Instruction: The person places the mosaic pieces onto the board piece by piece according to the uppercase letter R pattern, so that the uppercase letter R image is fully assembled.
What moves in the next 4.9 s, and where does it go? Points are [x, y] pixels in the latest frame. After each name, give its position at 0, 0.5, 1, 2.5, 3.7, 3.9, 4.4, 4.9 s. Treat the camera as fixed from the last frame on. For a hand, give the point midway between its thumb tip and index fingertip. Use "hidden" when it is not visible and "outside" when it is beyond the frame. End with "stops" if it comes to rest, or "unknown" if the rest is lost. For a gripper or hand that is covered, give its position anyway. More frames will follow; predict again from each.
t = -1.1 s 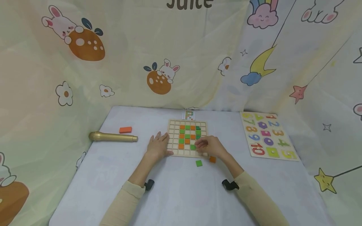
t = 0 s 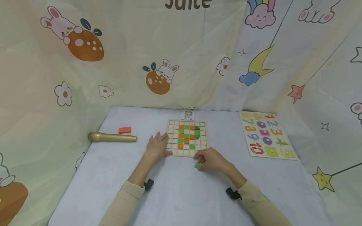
green square mosaic tile: [197, 166] [193, 163] [182, 151] stops
orange square mosaic tile: [212, 160] [212, 160] [212, 160] [212, 160] [212, 159] [212, 160] [209, 154] [203, 149]
right hand: [198, 166] [194, 160] [185, 147] [191, 145] [213, 158] [213, 159] [211, 150] [204, 146]

